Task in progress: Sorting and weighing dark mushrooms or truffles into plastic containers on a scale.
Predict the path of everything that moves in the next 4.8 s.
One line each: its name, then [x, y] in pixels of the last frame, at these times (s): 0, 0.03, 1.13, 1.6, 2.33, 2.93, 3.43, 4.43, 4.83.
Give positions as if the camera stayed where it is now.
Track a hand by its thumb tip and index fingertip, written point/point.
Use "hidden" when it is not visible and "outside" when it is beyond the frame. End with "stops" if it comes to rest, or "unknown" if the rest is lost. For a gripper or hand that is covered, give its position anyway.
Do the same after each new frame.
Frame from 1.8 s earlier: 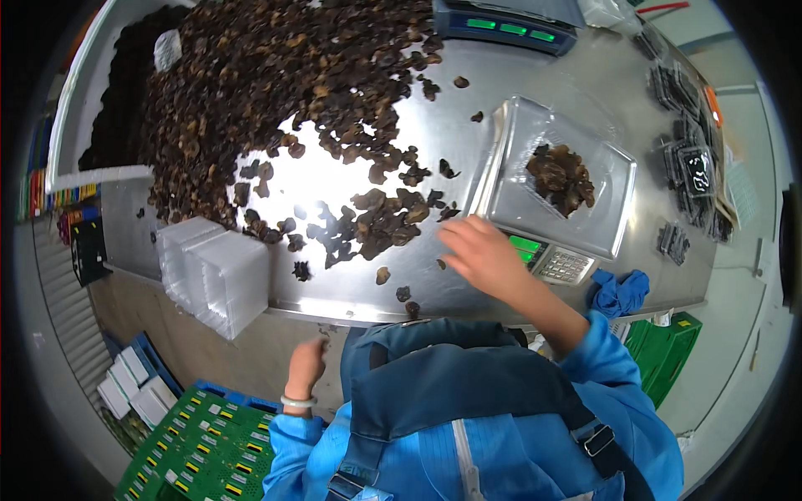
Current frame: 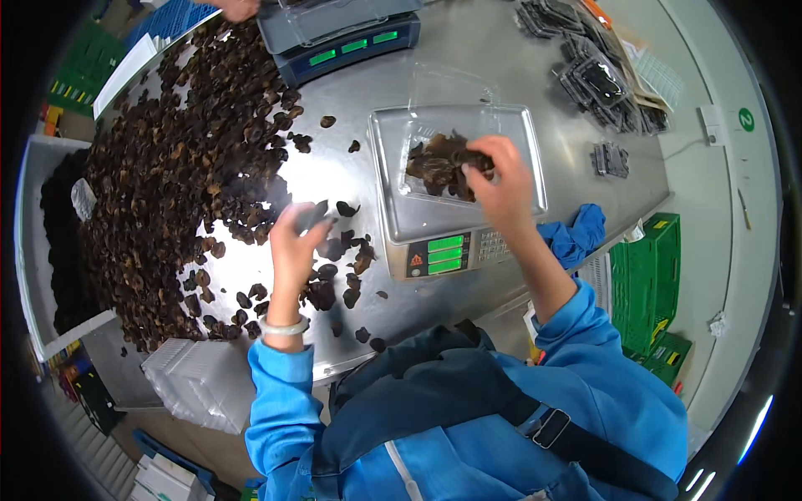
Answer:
clear plastic clamshell container: [449, 140] [452, 140] [459, 140] [442, 152] [445, 187] [452, 192] [439, 184] [585, 129] [585, 129]
handful of dark mushrooms: [447, 167] [451, 166] [454, 162] [446, 180] [453, 184] [461, 191] [456, 182] hidden hidden
few dark mushroom pieces: [311, 217] [326, 203] hidden hidden hidden hidden hidden hidden hidden
left hand: [328, 222]/[318, 208] [342, 211]/[330, 195] [366, 149]/[362, 137] [379, 119]/[384, 119] [397, 205]/[403, 201] [413, 219]/[408, 192] [403, 210]/[404, 210] [231, 407]/[226, 404] [239, 407]/[234, 421]
right hand: [457, 179]/[454, 158] [466, 171]/[465, 150] [478, 174]/[487, 143] [485, 207]/[478, 184] [503, 198]/[493, 191] [505, 220]/[502, 200] [494, 218]/[496, 212] [323, 316]/[317, 312] [313, 357]/[302, 353]

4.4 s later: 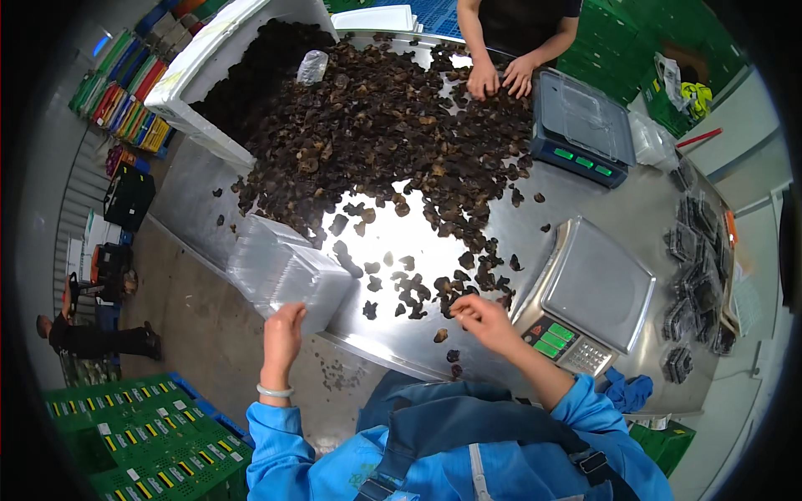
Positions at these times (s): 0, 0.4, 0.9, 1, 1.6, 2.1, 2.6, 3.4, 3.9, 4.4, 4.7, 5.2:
clear plastic clamshell container: hidden [278, 271] [548, 222] [595, 265] [611, 274] stops
handful of dark mushrooms: hidden hidden hidden hidden hidden hidden [448, 198] [467, 196] [629, 272] [628, 285] [624, 279] [624, 279]
left hand: [304, 312]/[301, 308] [308, 319]/[294, 324] [447, 243]/[442, 209] [446, 178]/[422, 147] [476, 195]/[471, 177] [407, 233]/[409, 217] [425, 223]/[448, 200] [444, 229]/[453, 193] [581, 284]/[610, 258] [573, 285]/[583, 260] [549, 263]/[550, 250] [505, 218]/[505, 210]
right hand: [458, 316]/[455, 309] [422, 337]/[414, 328] [509, 283]/[509, 276] [564, 294]/[566, 291] [484, 224]/[497, 199] [467, 264]/[464, 250] [454, 240]/[453, 209] [457, 230]/[463, 200] [588, 296]/[613, 273] [593, 324]/[604, 308] [606, 331]/[614, 324] [589, 324]/[591, 317]

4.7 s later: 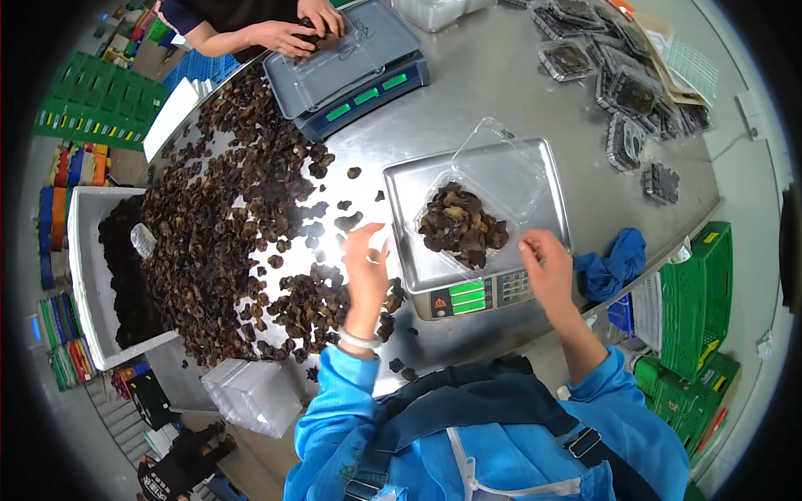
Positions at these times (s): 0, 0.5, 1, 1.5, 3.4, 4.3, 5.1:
handful of dark mushrooms: [461, 224] [461, 224] [440, 215] [452, 218] stops
left hand: [390, 243]/[381, 230] [338, 222]/[332, 215] [428, 249]/[440, 221] [307, 260]/[302, 254] [172, 473]/[168, 466] [433, 234]/[434, 218] [424, 280]/[420, 269]
right hand: [515, 251]/[520, 235] [483, 266]/[478, 258] [476, 246]/[473, 247] [480, 236]/[481, 237] [478, 335]/[479, 330] [495, 323]/[496, 316] [486, 269]/[480, 261]

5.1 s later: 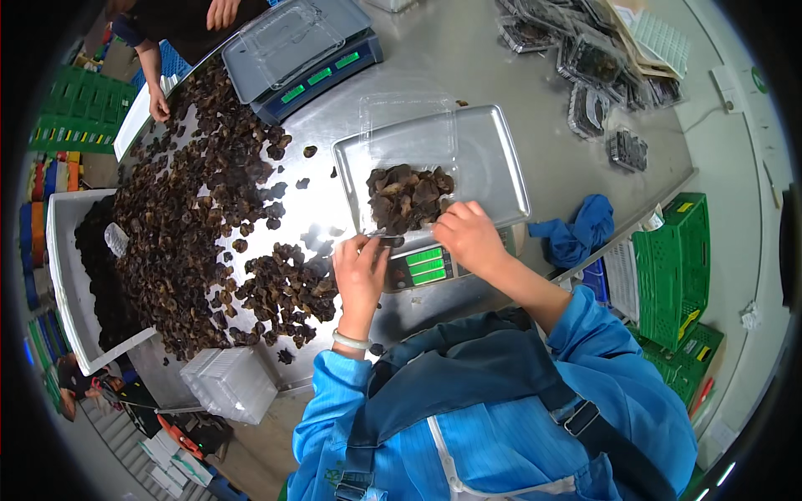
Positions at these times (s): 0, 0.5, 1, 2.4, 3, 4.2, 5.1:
clear plastic clamshell container: [409, 165] [409, 165] [410, 155] [616, 110] stops
clear plastic clamshell container: hidden hidden hidden hidden [221, 392] [425, 164] [425, 164]
handful of dark mushrooms: hidden hidden hidden hidden hidden [308, 300] [324, 261]
left hand: [381, 251]/[376, 241] [384, 226]/[377, 223] [346, 131]/[357, 128] [250, 401]/[247, 401] [246, 400]/[237, 392] [318, 345]/[276, 319] [320, 283]/[294, 239]
right hand: [443, 238]/[436, 230] [466, 230]/[460, 218] [478, 217]/[476, 205] [461, 188]/[458, 171] [372, 330]/[357, 326] [344, 298]/[303, 272] [327, 278]/[303, 241]

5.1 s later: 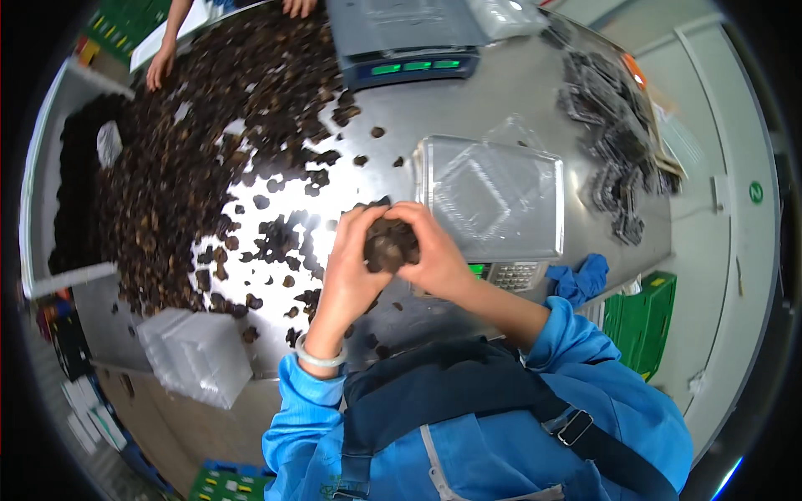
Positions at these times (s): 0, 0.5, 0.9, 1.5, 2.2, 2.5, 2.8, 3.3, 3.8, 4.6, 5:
clear plastic clamshell container: [489, 179] [489, 179] [490, 178] [473, 181] [473, 181] [473, 181] [473, 181] [466, 181] [448, 216] [592, 167] [592, 167]
handful of dark mushrooms: [391, 244] [473, 201] [476, 206] [467, 212] [467, 212] [467, 212] [452, 207] [475, 210] [456, 216] [592, 167] [592, 167]
left hand: [384, 266]/[382, 210] [459, 209]/[474, 163] [467, 230]/[455, 198] [317, 225]/[318, 219] [438, 224]/[445, 203] [384, 237]/[367, 208] [460, 234]/[467, 180] [440, 137]/[434, 131] [424, 240]/[409, 227] [254, 295]/[249, 286] [230, 367]/[219, 367]
right hand: [394, 263]/[390, 216] [500, 235]/[512, 197] [511, 229]/[524, 203] [522, 238]/[523, 213] [536, 257]/[536, 242] [536, 239]/[541, 221] [472, 223]/[470, 197] [530, 224]/[530, 213] [498, 246]/[497, 232] [575, 209]/[578, 203] [531, 231]/[529, 219]

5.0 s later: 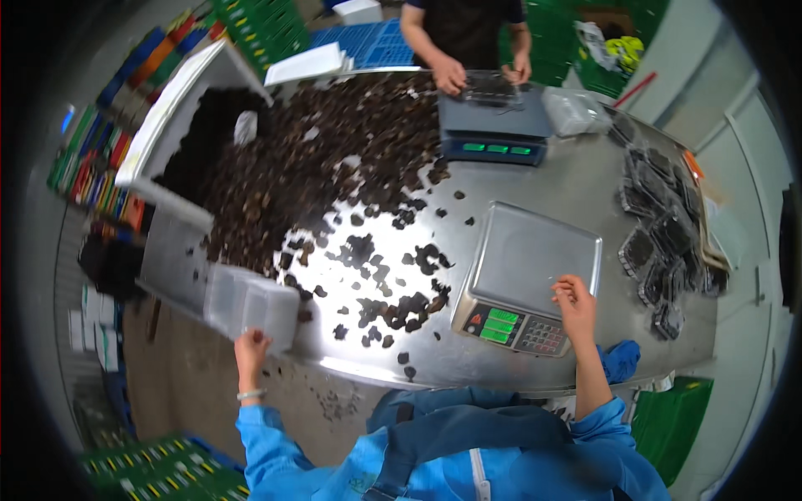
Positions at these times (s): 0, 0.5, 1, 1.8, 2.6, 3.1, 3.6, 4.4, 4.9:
clear plastic clamshell container: hidden [243, 311] [406, 216] [540, 255] stops
clear plastic clamshell container: hidden hidden [364, 232] [246, 314] stops
handful of dark mushrooms: hidden hidden hidden hidden hidden [333, 280] [340, 298] [333, 318] [331, 312]
left hand: [269, 341]/[259, 337] [259, 336]/[258, 326] [363, 338]/[371, 326] [283, 329]/[267, 309] [339, 281]/[333, 266] [338, 294]/[318, 272] [330, 324]/[318, 304] [345, 354]/[311, 310] [344, 320]/[323, 294]
right hand: [560, 289]/[560, 280] [450, 344]/[442, 332] [406, 321]/[395, 310] [321, 227]/[315, 197] [388, 288]/[388, 252] [343, 271]/[334, 252] [358, 281]/[344, 261] [366, 327]/[327, 294] [340, 321]/[320, 293]

